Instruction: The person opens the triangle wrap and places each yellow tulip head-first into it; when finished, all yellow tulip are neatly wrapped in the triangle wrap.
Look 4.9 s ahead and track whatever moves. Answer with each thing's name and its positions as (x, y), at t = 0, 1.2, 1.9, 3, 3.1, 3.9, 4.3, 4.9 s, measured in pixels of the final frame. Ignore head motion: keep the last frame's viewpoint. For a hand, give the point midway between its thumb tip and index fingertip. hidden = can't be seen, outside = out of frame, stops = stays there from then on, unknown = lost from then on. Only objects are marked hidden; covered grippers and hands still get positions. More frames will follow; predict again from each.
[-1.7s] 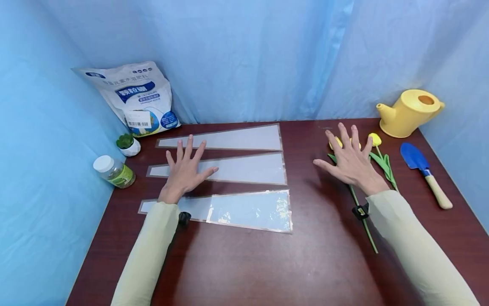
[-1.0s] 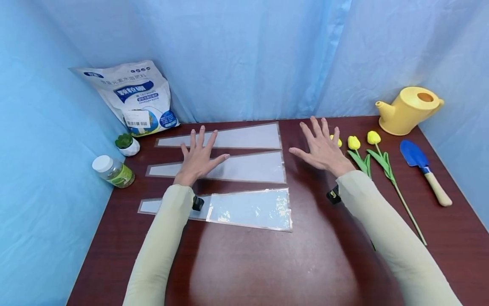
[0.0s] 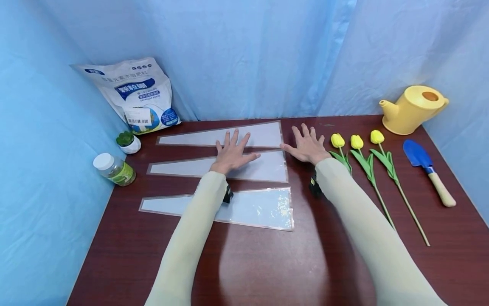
right hand: (292, 135) (292, 136) (295, 136) (283, 132) (282, 130) (283, 123) (280, 124) (273, 128)

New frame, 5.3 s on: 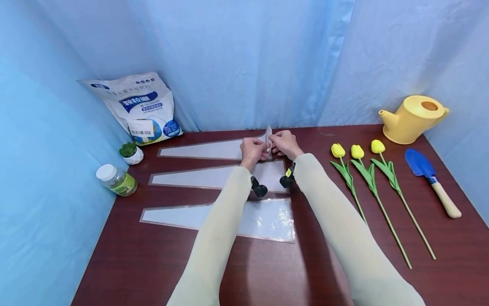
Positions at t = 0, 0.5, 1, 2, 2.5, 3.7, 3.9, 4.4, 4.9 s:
right hand: (274, 138) (273, 139) (279, 140) (283, 137) (317, 142) (359, 204) stops

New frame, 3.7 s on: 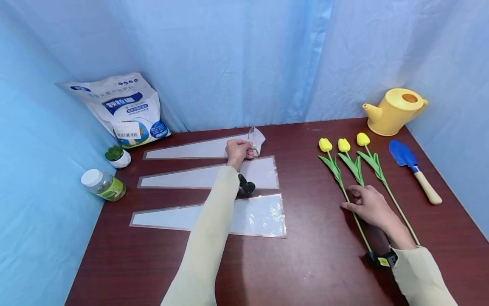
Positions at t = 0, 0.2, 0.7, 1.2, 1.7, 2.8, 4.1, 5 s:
yellow tulip with green stem: (341, 183) (341, 183) (341, 183) (343, 182) (344, 176) (357, 172) (342, 150) (325, 136)
right hand: (347, 197) (349, 202) (350, 202) (348, 200) (343, 198) (343, 180) (326, 152) (309, 137)

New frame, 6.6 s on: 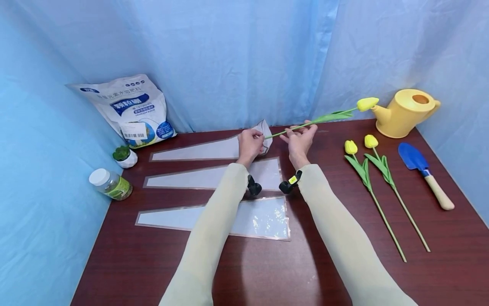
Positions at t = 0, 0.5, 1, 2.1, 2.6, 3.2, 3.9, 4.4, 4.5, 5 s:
yellow tulip with green stem: (313, 122) (306, 122) (300, 125) (281, 133) (274, 135) (271, 137) (263, 138) (256, 141) (255, 141) (251, 143)
left hand: (268, 136) (268, 135) (268, 135) (271, 134) (274, 134) (273, 134) (273, 133) (276, 131) (277, 131) (282, 131)
right hand: (299, 125) (303, 119) (306, 120) (304, 123) (296, 125) (303, 127) (299, 126) (292, 128) (291, 128) (287, 129)

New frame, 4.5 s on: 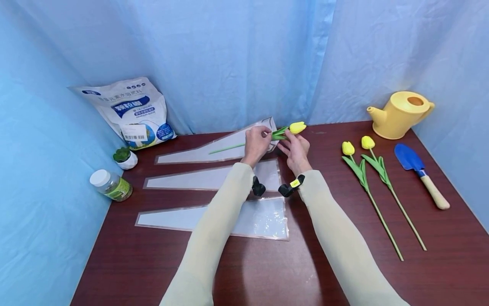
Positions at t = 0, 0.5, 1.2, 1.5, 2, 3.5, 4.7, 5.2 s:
translucent triangular flower wrap: (223, 149) (226, 147) (231, 146) (232, 145) (232, 146) (233, 149) stops
yellow tulip with green stem: (254, 142) (250, 144) (255, 141) (257, 141) (257, 141) (250, 147) stops
left hand: (275, 132) (280, 132) (253, 141) (244, 143) (247, 143) (250, 141) (251, 142) (254, 143)
right hand: (289, 130) (285, 130) (291, 130) (293, 130) (292, 130) (300, 130) (296, 131) (301, 128)

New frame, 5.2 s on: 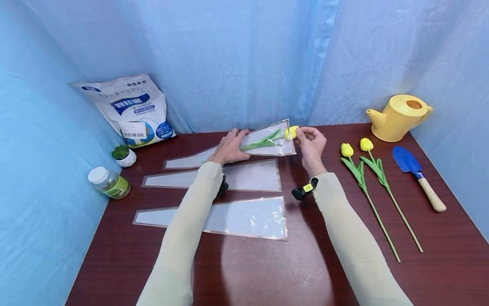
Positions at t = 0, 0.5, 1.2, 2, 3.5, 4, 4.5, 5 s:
translucent triangular flower wrap: (235, 149) (234, 148) (231, 148) (231, 147) (230, 147) (224, 148) (221, 147) (219, 146)
yellow tulip with green stem: (248, 147) (244, 148) (238, 148) (236, 148) (223, 149) (218, 150) stops
left hand: (254, 143) (254, 141) (253, 140) (251, 141) (250, 139) (243, 142) (238, 142) (236, 144)
right hand: (301, 129) (297, 128) (293, 132) (291, 141) (281, 137) (279, 143) stops

